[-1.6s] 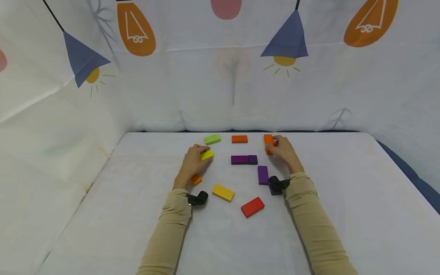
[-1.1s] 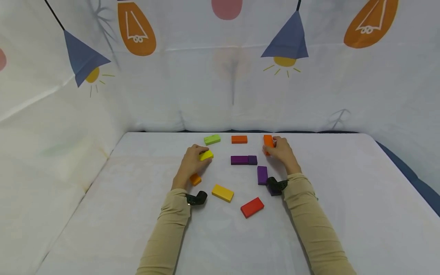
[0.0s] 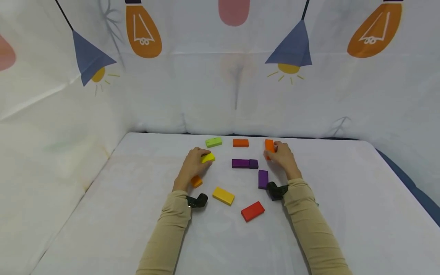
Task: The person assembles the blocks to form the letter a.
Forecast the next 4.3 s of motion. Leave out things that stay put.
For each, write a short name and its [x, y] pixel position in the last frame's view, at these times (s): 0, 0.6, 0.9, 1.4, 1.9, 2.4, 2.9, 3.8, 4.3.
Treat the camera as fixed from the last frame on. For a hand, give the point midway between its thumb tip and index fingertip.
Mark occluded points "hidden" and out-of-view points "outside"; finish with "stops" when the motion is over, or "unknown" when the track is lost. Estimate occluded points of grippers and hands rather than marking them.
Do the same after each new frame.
lemon yellow block: [207, 158] [208, 158] [210, 158] [214, 158] [216, 159] [219, 160] [221, 162] stops
left hand: [211, 158] [212, 158] [214, 158] [218, 159] [221, 160] [224, 161] [227, 162] stops

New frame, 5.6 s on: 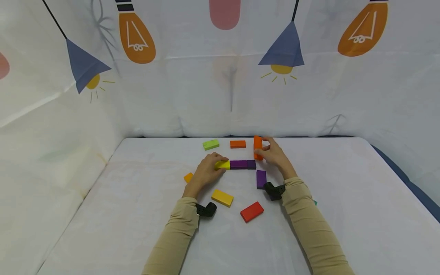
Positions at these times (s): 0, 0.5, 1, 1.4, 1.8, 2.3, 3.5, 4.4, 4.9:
bright orange long block: [258, 147] [257, 148] [255, 148] [254, 149] [252, 150] stops
right hand: [261, 144] [260, 145] [258, 145] [257, 146] [255, 147] [253, 151] [252, 159] stops

